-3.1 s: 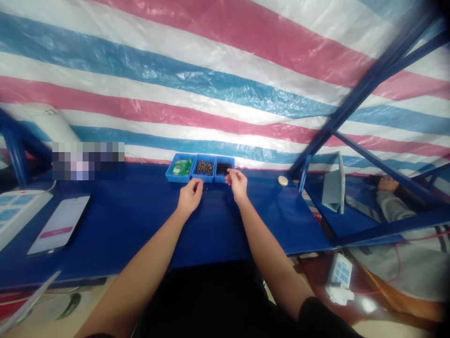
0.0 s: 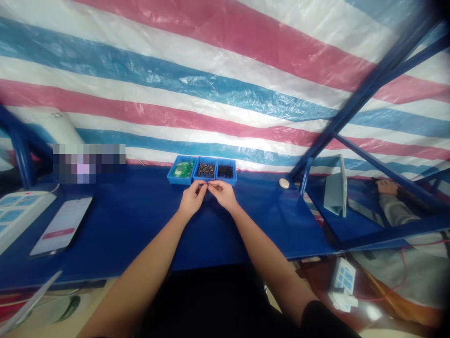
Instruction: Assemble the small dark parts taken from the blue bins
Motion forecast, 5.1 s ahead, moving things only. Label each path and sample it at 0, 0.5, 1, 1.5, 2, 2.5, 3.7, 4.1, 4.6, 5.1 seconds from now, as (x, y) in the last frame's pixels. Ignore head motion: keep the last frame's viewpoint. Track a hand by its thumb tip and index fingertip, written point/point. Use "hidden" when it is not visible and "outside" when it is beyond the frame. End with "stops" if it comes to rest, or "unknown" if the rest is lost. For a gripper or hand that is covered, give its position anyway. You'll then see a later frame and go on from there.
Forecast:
small dark assembly: (207, 184) (206, 185) (206, 184) (206, 183) (206, 183) (207, 183) (206, 183) (205, 183) (197, 182) (198, 184)
left hand: (206, 187)/(207, 186) (206, 187)/(206, 189) (206, 186)/(206, 192) (206, 186)/(207, 188) (206, 187)/(207, 186) (207, 188)/(207, 185) (206, 187)/(207, 187) (204, 187)/(206, 187) (197, 184)/(199, 184) (200, 186)/(200, 187)
right hand: (209, 188)/(208, 183) (209, 187)/(208, 183) (208, 189)/(207, 184) (208, 188)/(208, 183) (209, 188)/(208, 183) (209, 188)/(209, 182) (210, 187)/(209, 183) (221, 177)/(223, 173) (229, 172)/(226, 170) (223, 176)/(225, 171)

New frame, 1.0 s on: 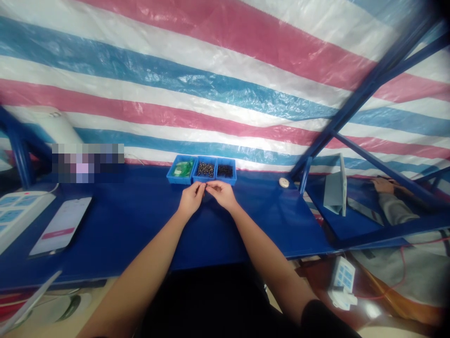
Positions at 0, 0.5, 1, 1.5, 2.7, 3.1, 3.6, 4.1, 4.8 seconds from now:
small dark assembly: (205, 184) (206, 183) (206, 183) (206, 182) (206, 183) (204, 183) (197, 181) stops
left hand: (205, 186)/(205, 192) (205, 186)/(206, 187) (206, 187)/(206, 186) (206, 187)/(207, 185) (206, 187)/(206, 187) (204, 186)/(205, 186) (197, 183)/(198, 184) stops
right hand: (207, 188)/(206, 184) (208, 188)/(207, 183) (208, 188)/(208, 182) (209, 187)/(208, 182) (209, 186)/(208, 182) (221, 177)/(222, 173) (229, 172)/(226, 170) (223, 175)/(224, 171) (219, 166)/(222, 164)

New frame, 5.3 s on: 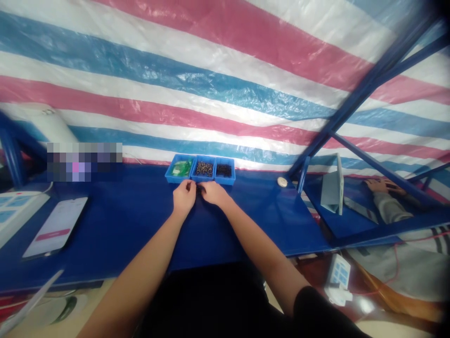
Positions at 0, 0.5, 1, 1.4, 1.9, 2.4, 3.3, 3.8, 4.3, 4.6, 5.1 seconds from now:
small dark assembly: (193, 182) (196, 184) (209, 184) (207, 186) stops
left hand: (194, 183)/(195, 184) (197, 184)/(197, 186) (208, 191)/(210, 188) (208, 191)/(209, 189) (205, 188)/(207, 187) (205, 187)/(207, 187) (205, 187)/(207, 189) (206, 187)/(207, 188) (206, 188)/(207, 187) (204, 186)/(205, 190) (204, 187)/(203, 194)
right hand: (203, 190)/(197, 187) (204, 191)/(202, 191) (211, 184)/(210, 185) (209, 187)/(209, 188) (210, 187)/(207, 183) stops

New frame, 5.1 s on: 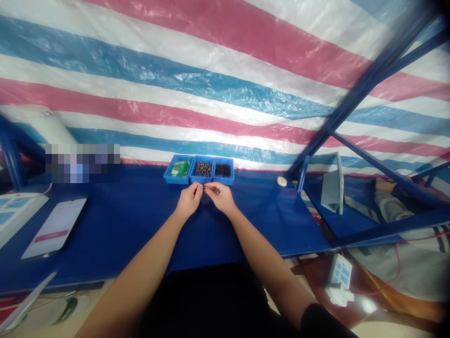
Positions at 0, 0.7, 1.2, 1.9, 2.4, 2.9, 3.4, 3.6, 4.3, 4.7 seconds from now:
small dark assembly: (203, 185) (205, 185) (205, 184) (199, 183) (193, 181) (192, 181) (207, 185) stops
left hand: (202, 187)/(202, 195) (204, 189)/(204, 193) (204, 188)/(205, 190) (199, 185)/(201, 189) (193, 183)/(195, 187) (193, 183)/(196, 188) (206, 189)/(206, 187) (205, 188)/(204, 187) stops
right hand: (207, 190)/(205, 185) (207, 189)/(205, 185) (207, 189)/(206, 184) (207, 184)/(207, 179) (203, 196)/(197, 190) (206, 191)/(202, 189) (210, 184)/(211, 183) (209, 185)/(210, 182) stops

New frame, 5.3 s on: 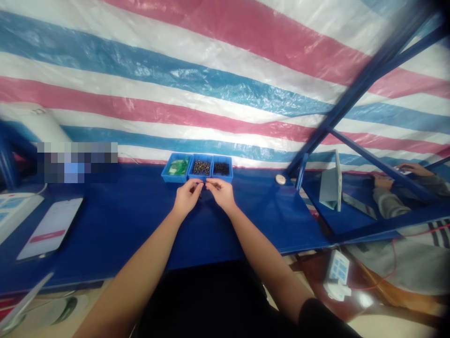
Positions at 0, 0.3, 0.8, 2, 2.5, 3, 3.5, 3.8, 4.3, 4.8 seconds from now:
small black piece: (205, 181) (206, 181) (205, 182) (204, 182) (205, 182) (204, 183) (205, 181) (205, 182) (213, 178) (221, 174)
right hand: (208, 184)/(207, 179) (208, 184)/(206, 180) (207, 185)/(206, 181) (207, 185)/(206, 180) (207, 185)/(206, 180) (206, 186)/(205, 181) (207, 185)/(206, 180) (207, 184)/(206, 181) (214, 180)/(214, 178) (221, 174)/(222, 172)

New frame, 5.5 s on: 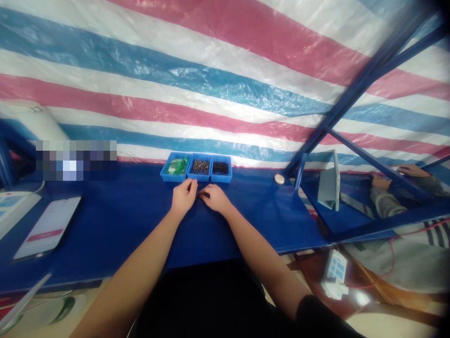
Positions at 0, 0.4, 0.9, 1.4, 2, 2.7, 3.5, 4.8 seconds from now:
small black piece: (200, 193) (212, 185) (208, 189) (204, 182) stops
right hand: (201, 196)/(198, 195) (213, 187)/(211, 186) (208, 191)/(207, 190) (205, 185)/(202, 184) (205, 185)/(203, 182) stops

